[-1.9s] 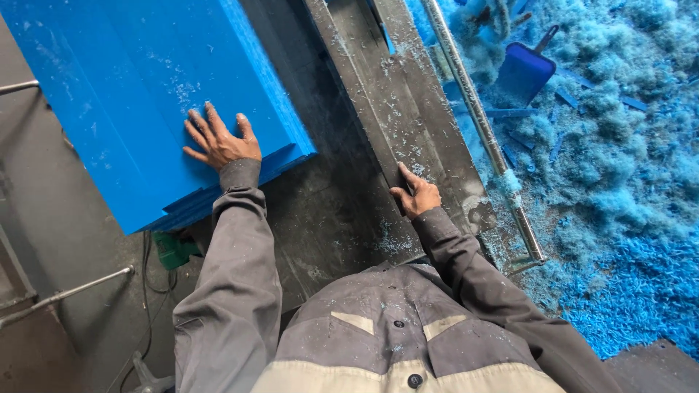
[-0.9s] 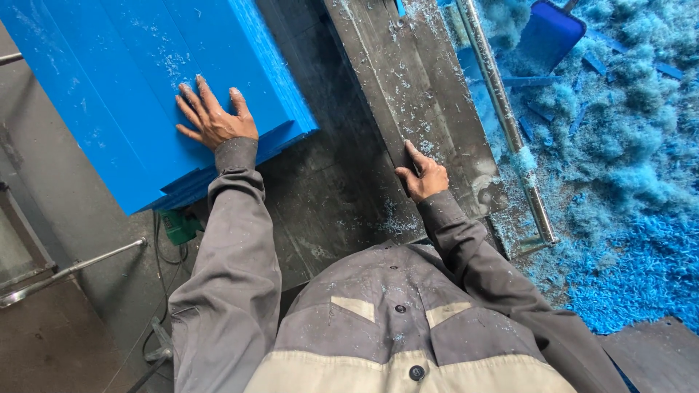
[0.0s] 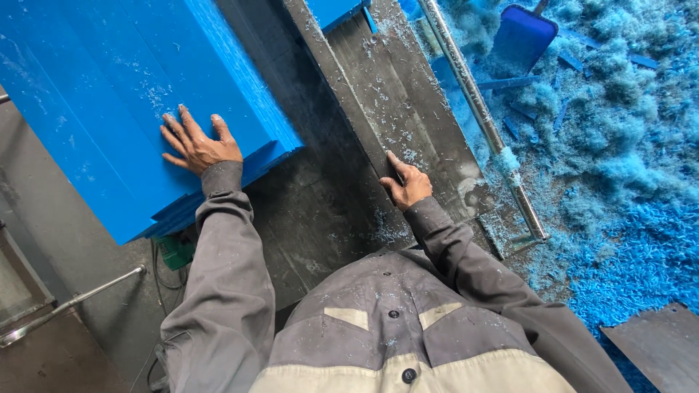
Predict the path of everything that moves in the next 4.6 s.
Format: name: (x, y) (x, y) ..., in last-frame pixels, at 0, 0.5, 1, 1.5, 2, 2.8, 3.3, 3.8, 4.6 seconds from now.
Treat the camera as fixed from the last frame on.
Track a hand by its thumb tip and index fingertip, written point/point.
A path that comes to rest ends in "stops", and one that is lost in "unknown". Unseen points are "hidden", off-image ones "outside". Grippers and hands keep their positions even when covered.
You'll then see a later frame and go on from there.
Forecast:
wide blue plastic plank: (332, 11) (332, 11) (332, 11) (332, 11) (332, 11) (334, 8) (347, 30) (362, 61) (418, 150)
thin blue plastic strip: hidden (372, 9) (372, 9) (372, 9) (372, 9) (378, 22) (389, 41) (400, 64) (504, 71)
right hand: (382, 181)/(389, 154) (382, 183)/(389, 155) (381, 182)/(388, 154) (382, 182)/(388, 154) (373, 99)/(365, 88) (363, 86)/(347, 68) (379, 117)/(364, 102) (398, 148)/(382, 133) (443, 227)/(455, 208)

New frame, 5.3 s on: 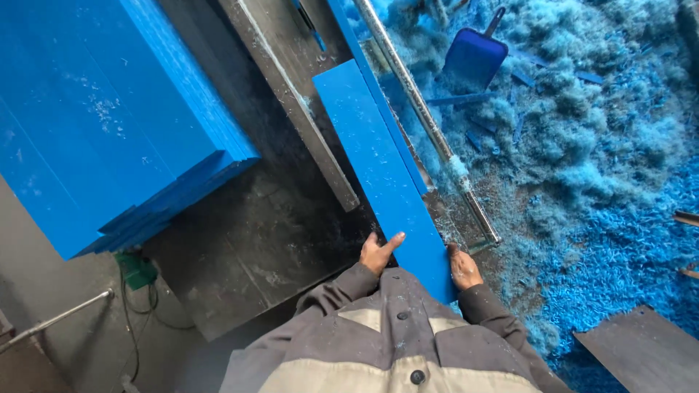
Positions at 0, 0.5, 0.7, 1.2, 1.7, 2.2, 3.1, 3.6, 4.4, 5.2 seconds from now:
wide blue plastic plank: (384, 180) (405, 171) (394, 186) (183, 200) outside outside outside stops
left hand: (406, 235)/(384, 232) (408, 205)/(389, 202) (401, 228)/(382, 224) (248, 254)/(230, 243) (80, 268)/(82, 266) outside (46, 158)/outside (122, 154)/(88, 149) stops
right hand: (452, 244)/(443, 256) (424, 245)/(422, 248) (419, 267)/(418, 265) (298, 247)/(314, 244) (90, 227)/(127, 228) (60, 238)/(82, 233) (314, 172)/(321, 148) (308, 172)/(330, 147) stops

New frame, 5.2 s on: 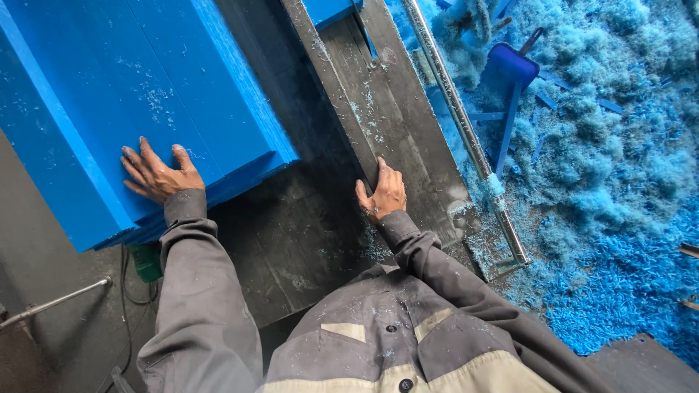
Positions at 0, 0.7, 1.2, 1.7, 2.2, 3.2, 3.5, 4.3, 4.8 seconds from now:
wide blue plastic plank: (327, 11) (327, 11) (327, 11) (327, 11) (327, 11) (343, 26) (349, 41) (376, 90) (394, 147)
thin blue plastic strip: hidden (372, 10) (372, 10) (372, 10) (372, 10) (383, 37) (389, 47) (408, 81) (411, 99)
right hand: (361, 183)/(380, 158) (360, 182)/(380, 157) (361, 183)/(380, 157) (362, 183)/(382, 157) (359, 187)/(367, 163) (365, 110)/(355, 95) (373, 129)/(362, 115) (395, 188)/(390, 169) (433, 201)/(455, 177)

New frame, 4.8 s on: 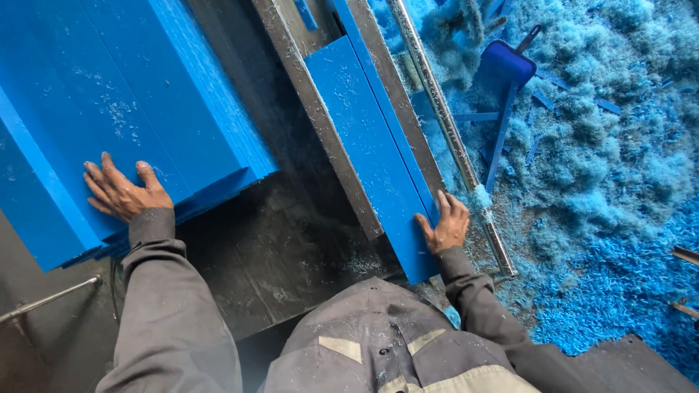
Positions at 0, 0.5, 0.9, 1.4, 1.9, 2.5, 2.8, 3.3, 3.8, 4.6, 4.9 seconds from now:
wide blue plastic plank: (375, 160) (376, 159) (376, 159) (371, 151) (422, 244) (416, 286) (285, 243) (71, 145) (19, 150) (47, 135) (47, 135)
thin blue plastic strip: (390, 115) (430, 113) (417, 107) stops
left hand: (140, 163)/(107, 155) (141, 166)/(106, 155) (141, 164)/(109, 155) (142, 161)/(111, 154) (140, 161)/(109, 153) (412, 297)/(406, 272) (286, 266)/(276, 240) (24, 198)/outside (31, 180)/outside (23, 178)/outside (118, 182)/(75, 179)
right hand: (416, 216)/(439, 191) (477, 208)/(479, 207) (428, 210)/(436, 195) (386, 263)/(411, 227) (451, 361)/(470, 300) outside/(460, 367) (341, 377)/(359, 322) (120, 231)/(112, 167) (126, 248)/(91, 188) (165, 255)/(140, 227) (436, 133)/(438, 131)

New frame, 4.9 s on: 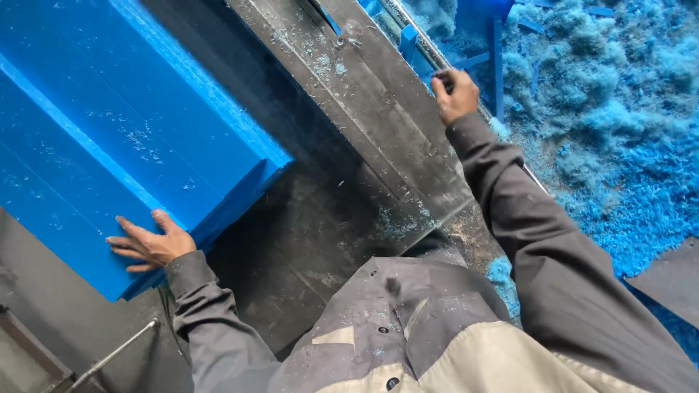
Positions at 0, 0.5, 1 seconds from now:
thin blue plastic strip: (410, 46) (461, 58) (537, 77)
left hand: (155, 212)/(119, 219) (181, 201)/(127, 214) (179, 207)/(128, 214)
right hand: (435, 81)/(436, 78) (441, 79)/(438, 61) (624, 23)/(623, 48)

